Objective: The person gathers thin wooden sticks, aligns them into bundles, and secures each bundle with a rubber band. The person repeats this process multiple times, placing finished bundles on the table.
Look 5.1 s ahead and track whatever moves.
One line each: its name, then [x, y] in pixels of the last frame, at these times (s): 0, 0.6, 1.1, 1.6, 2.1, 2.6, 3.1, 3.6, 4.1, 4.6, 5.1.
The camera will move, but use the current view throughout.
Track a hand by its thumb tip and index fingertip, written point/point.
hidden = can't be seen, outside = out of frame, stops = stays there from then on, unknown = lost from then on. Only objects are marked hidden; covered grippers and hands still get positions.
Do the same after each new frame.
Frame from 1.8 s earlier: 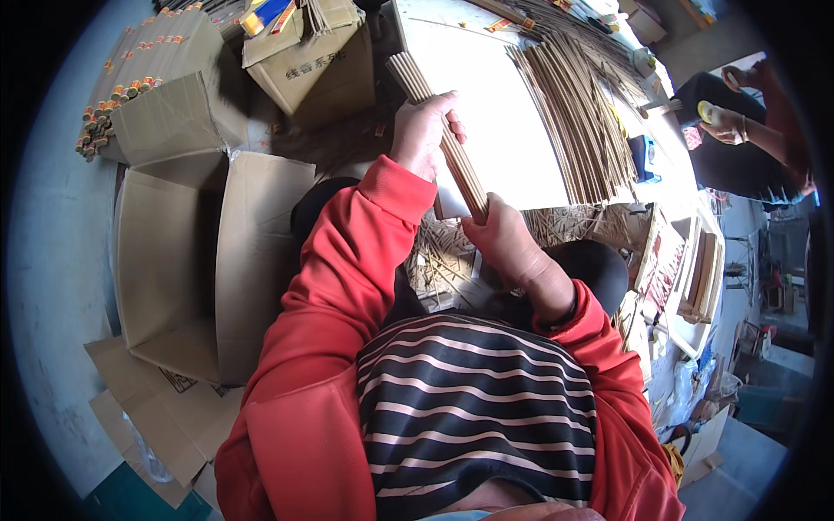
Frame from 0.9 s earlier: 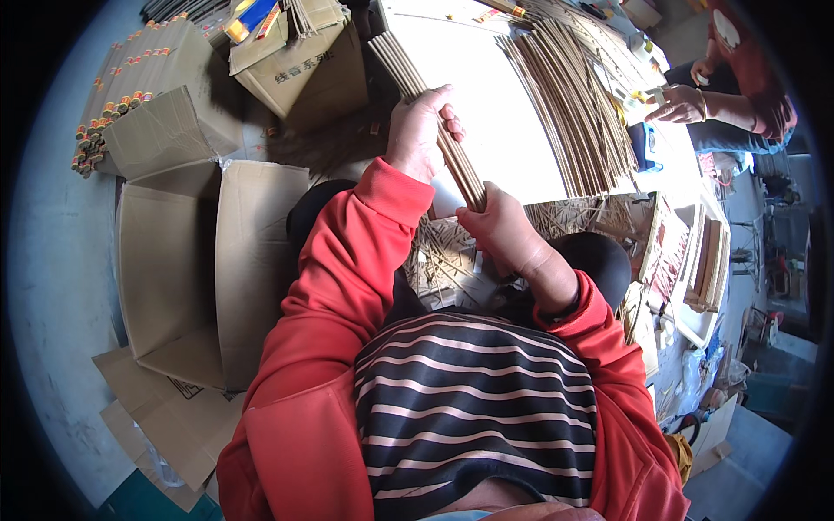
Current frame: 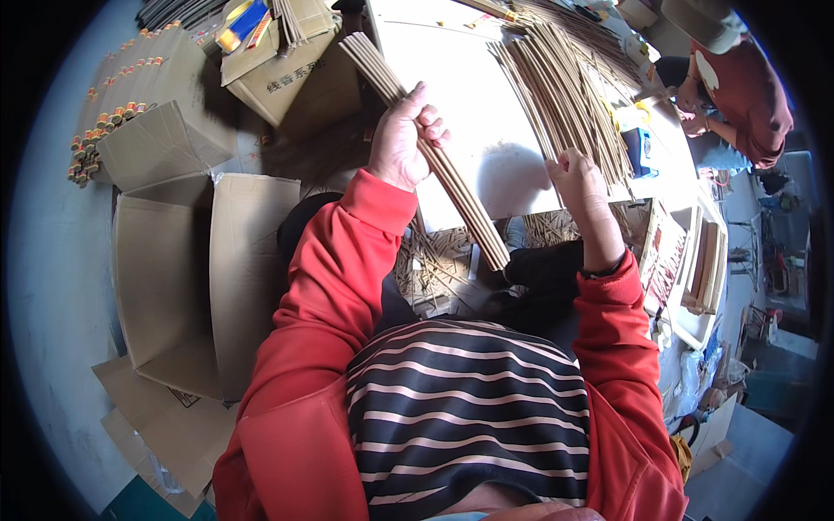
bundle of thin wooden sticks: [433, 150] [440, 153] [438, 157] [434, 156] [435, 155] [424, 148] [423, 143] [428, 158] [474, 107] [499, 93] [466, 115]
single thin wooden stick: hidden [536, 119] [447, 138] hidden hidden hidden hidden hidden hidden hidden hidden
left hand: [420, 84]/[416, 110] [421, 87]/[427, 114] [397, 85]/[419, 114] [415, 88]/[419, 112] [415, 88]/[420, 111] [398, 84]/[413, 110] [424, 101]/[423, 110] [433, 104]/[426, 104] [578, 110]/[553, 53] [587, 80]/[568, 49] [470, 10]/[470, 17]
right hand: [547, 162]/[561, 165] [559, 154]/[565, 160] [491, 206]/[491, 201] [483, 216]/[485, 213] [483, 208]/[479, 190] [462, 202]/[457, 189] [467, 191]/[459, 217] [444, 238]/[449, 229] [467, 170]/[475, 146] [468, 156]/[475, 137] [458, 192]/[453, 186]

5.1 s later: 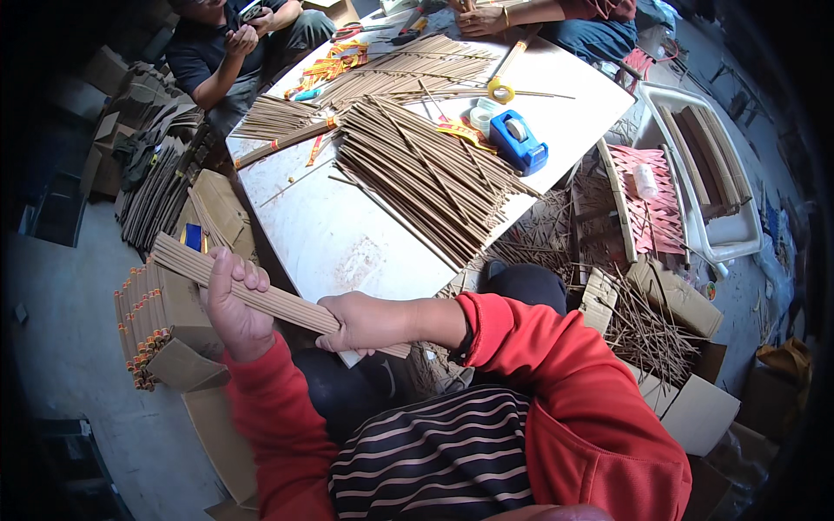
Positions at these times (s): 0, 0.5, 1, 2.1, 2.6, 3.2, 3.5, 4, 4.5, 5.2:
bundle of thin wooden sticks: [280, 305] [287, 288] [301, 292] [305, 288] [302, 311] [308, 332] [316, 322] stops
left hand: [220, 252]/[225, 254] [251, 234]/[254, 250] [253, 236]/[258, 252] [270, 241]/[272, 257] [265, 270]/[269, 284] [282, 298]/[290, 310] [293, 287]/[299, 305] [280, 286]/[286, 301] stops
right hand: [321, 348]/[329, 337] [335, 317]/[344, 309] [336, 340]/[341, 331] [342, 330]/[352, 319] [342, 353]/[349, 344] [337, 369]/[344, 364] [345, 358]/[353, 353] [353, 359]/[363, 352] [345, 372]/[355, 363] [348, 367]/[355, 362]

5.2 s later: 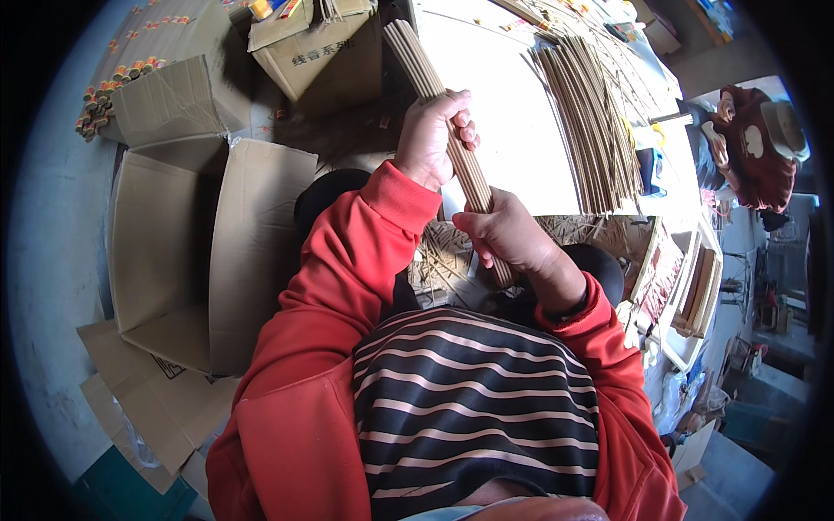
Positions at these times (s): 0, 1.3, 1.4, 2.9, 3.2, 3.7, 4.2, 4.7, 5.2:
bundle of thin wooden sticks: [460, 152] [457, 143] [457, 143] [450, 148] [468, 151] [455, 154] [456, 165] [457, 170] [473, 156]
left hand: [464, 92]/[454, 109] [463, 92]/[461, 106] [462, 91]/[461, 106] [453, 92]/[440, 112] [476, 97]/[461, 118] [455, 79]/[445, 103] [456, 81]/[448, 102] [444, 74]/[433, 94] [486, 111]/[481, 123]
right hand: [456, 220]/[467, 220] [491, 191]/[499, 189] [492, 191]/[499, 189] [558, 155]/[565, 154] [485, 181]/[477, 191] [455, 219]/[460, 227] [448, 224]/[458, 231] [450, 226]/[461, 235] [466, 201]/[478, 207]

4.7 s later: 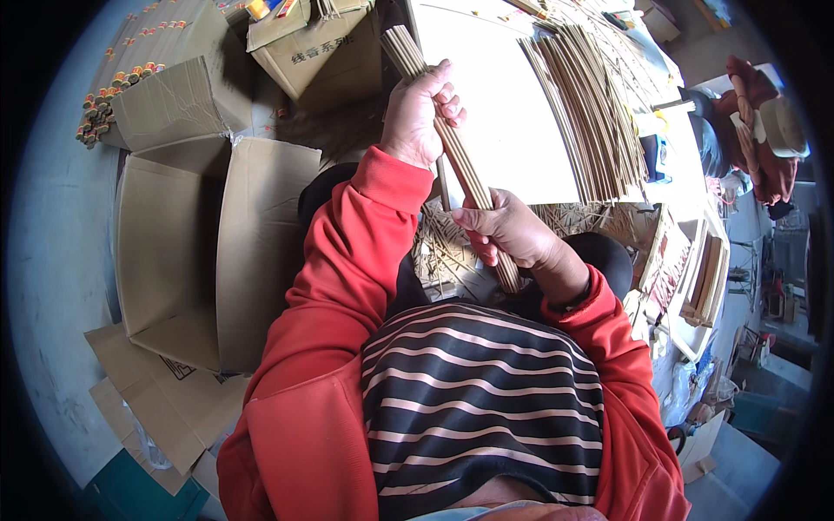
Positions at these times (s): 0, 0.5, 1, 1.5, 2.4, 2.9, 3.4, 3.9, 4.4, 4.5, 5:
bundle of thin wooden sticks: [460, 159] [475, 144] [469, 159] [466, 153] [453, 142] [450, 139] [522, 63] [548, 82] [558, 93] [572, 104] [625, 175]
left hand: [443, 65]/[433, 85] [485, 99]/[481, 112] [455, 73]/[451, 94] [469, 86]/[462, 106] [457, 81]/[448, 97] [452, 78]/[444, 87] [608, 41]/[579, 39] [606, 98]/[586, 91] [607, 114]/[593, 94] [619, 118]/[600, 103] [694, 267]/[680, 210]
right hand: [455, 214]/[467, 223] [470, 189]/[482, 196] [467, 213]/[480, 222] [464, 208]/[475, 213] [460, 207]/[475, 210] [466, 206]/[483, 206] [486, 152]/[495, 142] [487, 129]/[497, 107] [497, 129]/[504, 105] [501, 132]/[506, 107] [520, 184]/[527, 138]

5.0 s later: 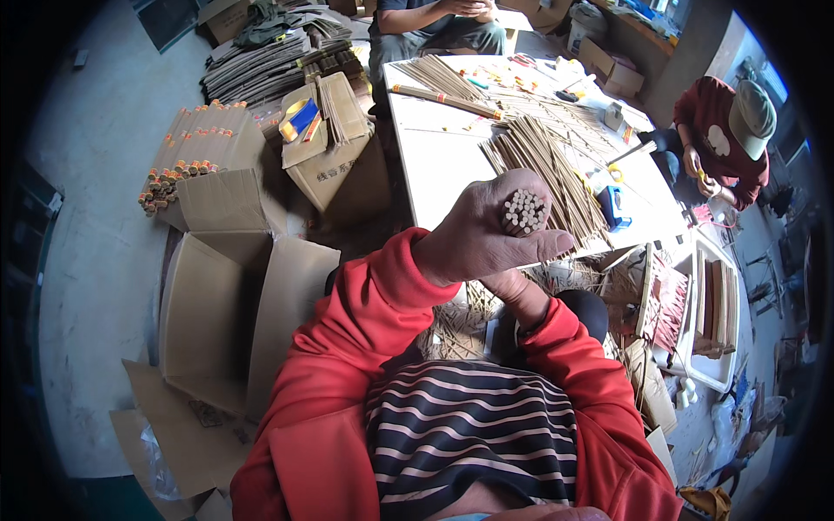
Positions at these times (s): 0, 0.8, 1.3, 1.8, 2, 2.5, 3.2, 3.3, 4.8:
bundle of thin wooden sticks: [521, 219] [490, 237] [486, 240] [485, 242] [485, 242] [488, 245] [489, 245] [486, 245] [484, 236]
left hand: [562, 251]/[539, 218] [505, 201]/[508, 157] [491, 191]/[479, 178] [477, 191]/[470, 189] [475, 193]/[473, 184] [478, 196]/[475, 174] [493, 197]/[469, 168] [488, 198]/[466, 172] [461, 196]/[466, 175]
right hand: [467, 252]/[468, 219] [463, 310]/[478, 310] [473, 323]/[484, 317] [474, 324]/[487, 318] [475, 325]/[488, 319] [479, 330]/[491, 321] [478, 331]/[492, 322] [477, 329]/[490, 321] [473, 305]/[487, 308]

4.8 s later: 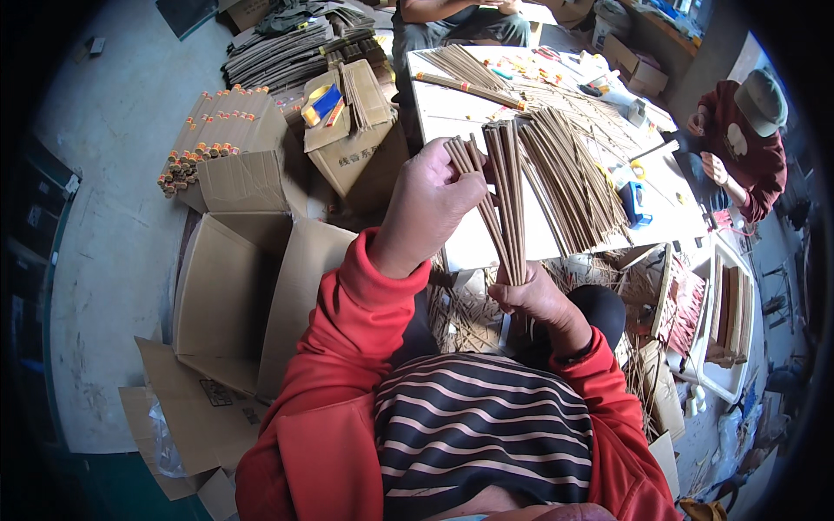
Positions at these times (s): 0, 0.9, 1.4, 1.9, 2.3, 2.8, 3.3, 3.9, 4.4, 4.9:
bundle of thin wooden sticks: [504, 221] [506, 231] [497, 238] [506, 240] [524, 252] [474, 179] [539, 238] [551, 231] stops
single thin wooden stick: hidden hidden hidden hidden hidden hidden [563, 153] [538, 241] [537, 243] [535, 221]
left hand: [481, 178]/[487, 158] [481, 172]/[493, 155] [369, 14]/[379, 17] [658, 27]/[641, 1] [641, 158]/[638, 160] [576, 184]/[570, 186] [565, 133]/[562, 147] [536, 273]/[531, 279] [538, 272]/[533, 277] [532, 227]/[521, 236]
right hand: [490, 292]/[504, 296] [492, 303]/[507, 304] [492, 299]/[499, 299] [501, 296]/[507, 300] [511, 288]/[513, 289] [501, 285]/[495, 282] [529, 263]/[531, 272] [546, 248]/[531, 256] [541, 252]/[530, 263] [530, 265]/[531, 266]

